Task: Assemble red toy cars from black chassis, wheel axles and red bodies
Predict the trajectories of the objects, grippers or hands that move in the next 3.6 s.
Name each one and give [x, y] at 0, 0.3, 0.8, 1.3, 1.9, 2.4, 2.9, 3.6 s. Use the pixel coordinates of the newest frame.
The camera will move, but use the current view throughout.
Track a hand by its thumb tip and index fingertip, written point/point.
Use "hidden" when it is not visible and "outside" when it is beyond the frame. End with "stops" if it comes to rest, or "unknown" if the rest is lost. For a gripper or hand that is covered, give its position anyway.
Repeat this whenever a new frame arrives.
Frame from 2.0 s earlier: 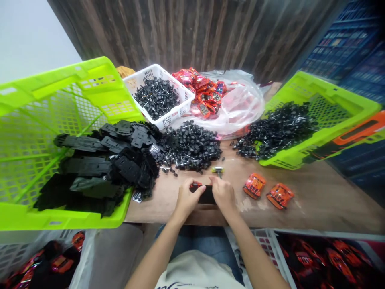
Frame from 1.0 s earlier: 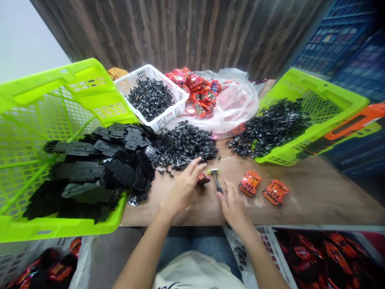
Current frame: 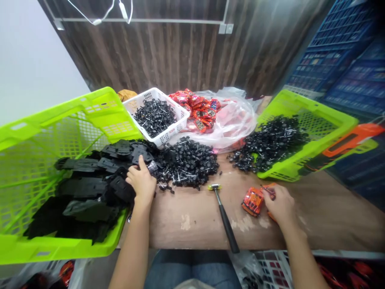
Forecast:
black toy car chassis: hidden [149, 168] [200, 222] [195, 214] [187, 215] [191, 214] [159, 217] [166, 200]
wheel axle with motor block: hidden hidden [240, 171] [208, 202] [208, 203] [194, 200] [160, 202] [158, 196]
left hand: [148, 175]/[142, 157] [152, 172]/[149, 160] [195, 209]/[203, 206] [193, 213]/[187, 193] [192, 209]/[188, 205] [195, 210]/[196, 206] [165, 208]/[161, 204] [166, 195]/[158, 194]
right hand: [264, 190]/[265, 189] [240, 170]/[241, 166] [241, 164]/[239, 166] [215, 203]/[214, 206] [202, 205]/[205, 200] [200, 205]/[197, 201] [175, 199]/[174, 194] [180, 189]/[182, 191]

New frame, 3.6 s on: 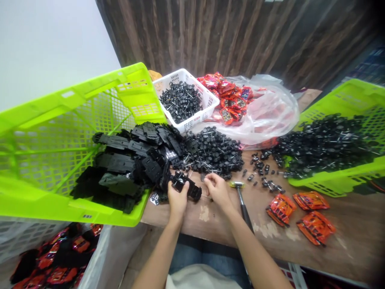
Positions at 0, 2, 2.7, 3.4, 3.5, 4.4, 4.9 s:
black toy car chassis: [187, 187] hidden [213, 193] hidden hidden hidden hidden
red toy car body: hidden [236, 120] [224, 199] [222, 207] [224, 210] [215, 207] [220, 212]
right hand: [204, 179]/[205, 182] [239, 121]/[236, 120] [219, 207]/[228, 193] [225, 209]/[224, 195] [228, 208]/[224, 195] [220, 203]/[217, 202] [227, 200]/[220, 204]

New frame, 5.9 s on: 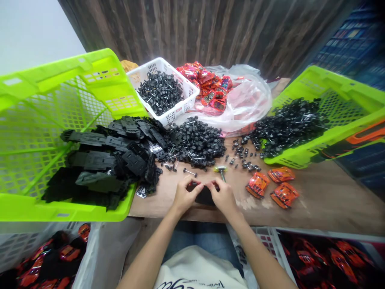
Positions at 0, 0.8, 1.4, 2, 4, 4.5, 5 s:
small hammer with black handle: [223, 177] [226, 181] [230, 186] [230, 176] stops
red toy car body: [203, 186] [209, 197] [218, 181] [225, 185] [311, 192] [309, 177] [309, 177]
black toy car chassis: hidden hidden hidden hidden hidden [155, 166] [176, 177]
wheel axle with motor block: hidden hidden hidden hidden hidden [257, 160] [208, 189]
left hand: [202, 186]/[201, 185] [203, 184]/[202, 181] [211, 185]/[221, 170] [213, 193]/[221, 177] [152, 163]/[152, 148] [154, 160]/[153, 154] unknown

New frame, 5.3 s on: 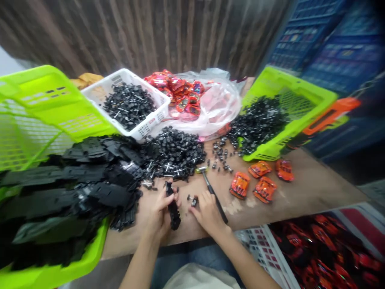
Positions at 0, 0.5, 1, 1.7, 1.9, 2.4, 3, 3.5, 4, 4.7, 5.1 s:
black toy car chassis: [172, 206] [191, 208] [185, 207] [158, 192] [168, 189] [170, 183] [166, 187] [163, 192] [183, 200] hidden hidden
red toy car body: hidden hidden hidden hidden hidden [186, 105] [195, 143] [193, 202] [195, 197] [191, 199] [195, 209]
wheel axle with motor block: [193, 201] [194, 195] [191, 194] [149, 192] [158, 189] [160, 181] [155, 182] [154, 186] hidden hidden hidden
thin axle with black wheels: [171, 188] [171, 188] [171, 188] [173, 193] [178, 190] [177, 187] [172, 190] [171, 198] hidden hidden hidden
left hand: [172, 191]/[172, 181] [197, 200]/[195, 196] [188, 209]/[189, 198] [159, 191]/[151, 190] [169, 187]/[163, 185] [167, 181]/[159, 174] [160, 181]/[154, 176] [164, 188]/[156, 180] [183, 197]/[179, 184] [195, 203]/[188, 188] [195, 208]/[190, 195]
right hand: [192, 206]/[194, 200] [195, 200]/[197, 193] [194, 200]/[193, 189] [177, 197]/[171, 198] [178, 201]/[172, 203] [182, 112]/[180, 111] [197, 142]/[191, 136] [203, 201]/[197, 190] [192, 206]/[200, 186] [194, 206]/[196, 187] [195, 199]/[194, 191]

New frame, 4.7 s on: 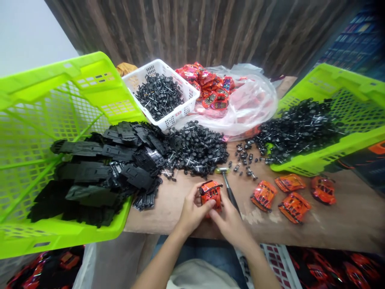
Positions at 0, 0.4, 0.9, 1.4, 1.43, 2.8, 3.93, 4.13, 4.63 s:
black toy car chassis: hidden hidden hidden hidden hidden hidden [211, 209] [209, 206] [206, 196]
red toy car body: [211, 197] [216, 208] [210, 203] [211, 202] [211, 201] [209, 209] [210, 202] [198, 197] [207, 205]
left hand: [216, 202]/[209, 185] [216, 207]/[210, 192] [206, 198]/[203, 187] [205, 195]/[206, 188] [205, 195]/[206, 189] [208, 216]/[207, 208] [210, 202]/[207, 200] [207, 196]/[203, 195] [202, 193]/[200, 187]
right hand: [212, 205]/[216, 186] [217, 198]/[215, 189] [214, 195]/[213, 200] [215, 198]/[214, 199] [215, 201]/[214, 199] [213, 217]/[210, 206] [218, 192]/[216, 196] [219, 186]/[216, 190] [235, 208]/[238, 205]

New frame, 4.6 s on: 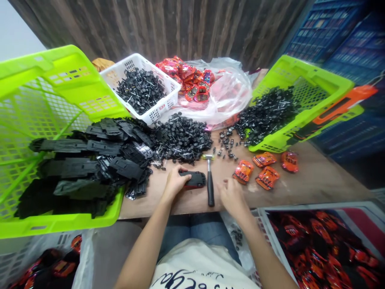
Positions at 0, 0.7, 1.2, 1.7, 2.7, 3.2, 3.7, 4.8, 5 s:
small hammer with black handle: [210, 179] [217, 196] [219, 182] stops
black toy car chassis: [193, 179] [192, 179] [192, 175] [191, 171] hidden hidden hidden hidden hidden
red toy car body: [193, 185] [192, 186] [189, 178] [185, 167] [303, 176] [274, 167] [281, 170] stops
black toy car chassis: hidden hidden hidden hidden [139, 165] [162, 163] [193, 174] [184, 185] [185, 187]
wheel axle with motor block: hidden hidden hidden hidden hidden hidden [237, 155] [196, 177] [187, 176]
left hand: [189, 177]/[187, 172] [188, 177]/[186, 173] [192, 176]/[188, 167] [194, 174]/[183, 158] [144, 165]/[129, 156] [159, 158]/[149, 150] [186, 165]/[184, 156] [188, 181]/[183, 183] [189, 183]/[187, 184]
right hand: [218, 185]/[221, 182] [222, 205]/[221, 217] [194, 183]/[190, 175] [197, 186]/[196, 181] [296, 178]/[300, 176] [271, 167]/[273, 166] [238, 157]/[238, 154] [193, 182]/[194, 175] [189, 179]/[187, 175]

